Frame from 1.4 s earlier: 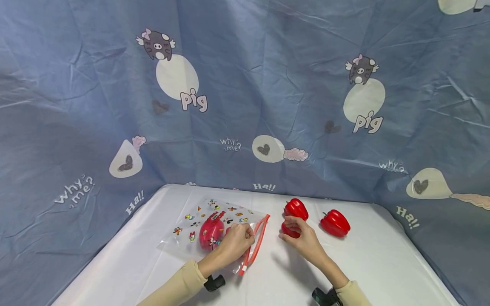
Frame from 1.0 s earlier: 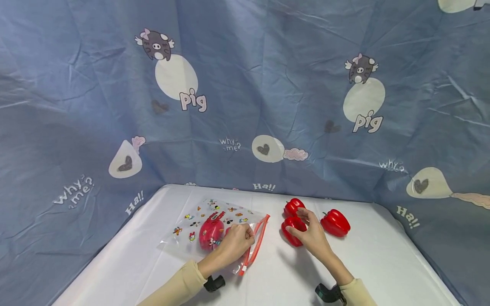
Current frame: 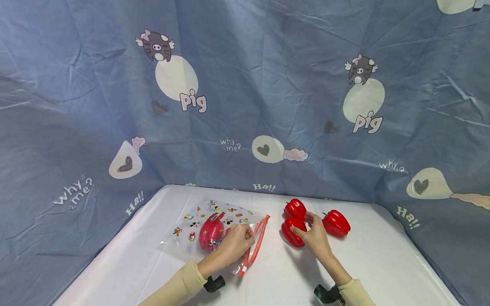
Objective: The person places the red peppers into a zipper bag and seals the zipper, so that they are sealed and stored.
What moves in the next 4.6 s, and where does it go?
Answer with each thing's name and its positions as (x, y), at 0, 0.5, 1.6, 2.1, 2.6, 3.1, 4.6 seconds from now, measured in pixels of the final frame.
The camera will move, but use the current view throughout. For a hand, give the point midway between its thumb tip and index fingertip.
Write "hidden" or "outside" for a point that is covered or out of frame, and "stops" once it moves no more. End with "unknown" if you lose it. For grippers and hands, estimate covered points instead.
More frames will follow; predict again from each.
red bell pepper: (293, 231) (294, 231) (291, 231) (292, 230) (292, 226) (291, 225) (277, 235)
right hand: (295, 221) (295, 226) (293, 232) (294, 229) (294, 227) (292, 225) (276, 234)

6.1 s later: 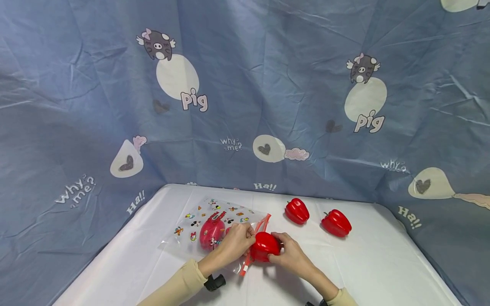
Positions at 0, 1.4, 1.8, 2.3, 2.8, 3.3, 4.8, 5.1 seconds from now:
red bell pepper: (265, 247) (261, 245) (259, 240) (258, 235) (256, 232) (250, 230) (246, 227) (246, 226)
right hand: (265, 244) (260, 243) (258, 238) (259, 235) (258, 235) (253, 232) stops

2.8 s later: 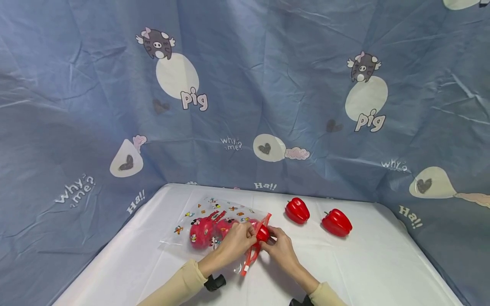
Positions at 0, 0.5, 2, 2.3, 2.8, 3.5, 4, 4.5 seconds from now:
red bell pepper: (256, 232) (250, 229) (246, 227) stops
right hand: (258, 235) (253, 232) (250, 233) (252, 233) (262, 233) (280, 230) (290, 223) (308, 213)

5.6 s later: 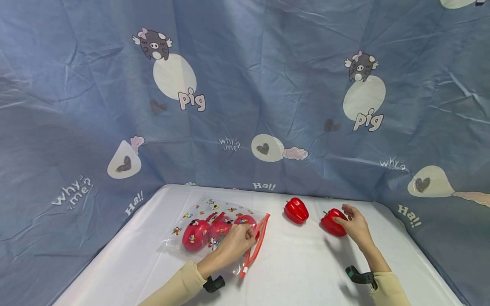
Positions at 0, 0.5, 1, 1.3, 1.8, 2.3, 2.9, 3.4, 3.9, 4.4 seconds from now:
red bell pepper: (335, 222) (335, 222) (335, 223) (335, 223) (335, 221) (336, 216) (330, 210) (318, 211) (297, 221) (288, 226)
right hand: (334, 212) (336, 216) (339, 220) (339, 222) (339, 223) (339, 217) (333, 211) (318, 212) (299, 219) (290, 226)

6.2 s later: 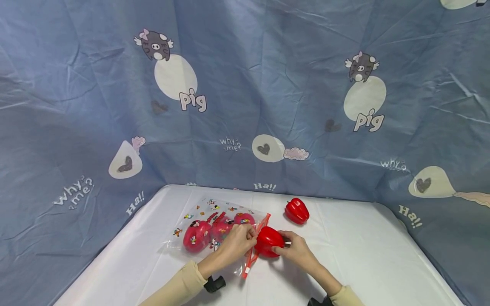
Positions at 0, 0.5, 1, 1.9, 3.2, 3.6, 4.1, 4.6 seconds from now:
red bell pepper: (269, 241) (265, 239) (262, 238) (251, 232) (245, 233) hidden hidden hidden
right hand: (270, 240) (264, 238) (264, 237) (255, 233) (250, 235) (252, 237) (258, 234) (270, 231)

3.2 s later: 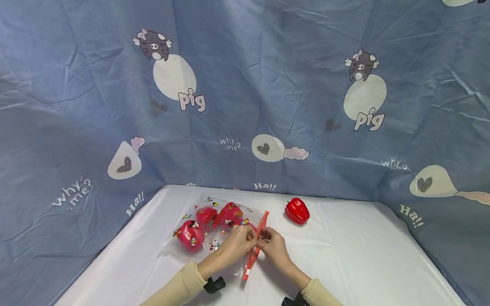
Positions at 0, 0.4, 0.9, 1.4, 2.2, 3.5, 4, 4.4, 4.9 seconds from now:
right hand: (250, 236) (252, 237) (257, 234) (270, 231) (284, 225) (298, 213) stops

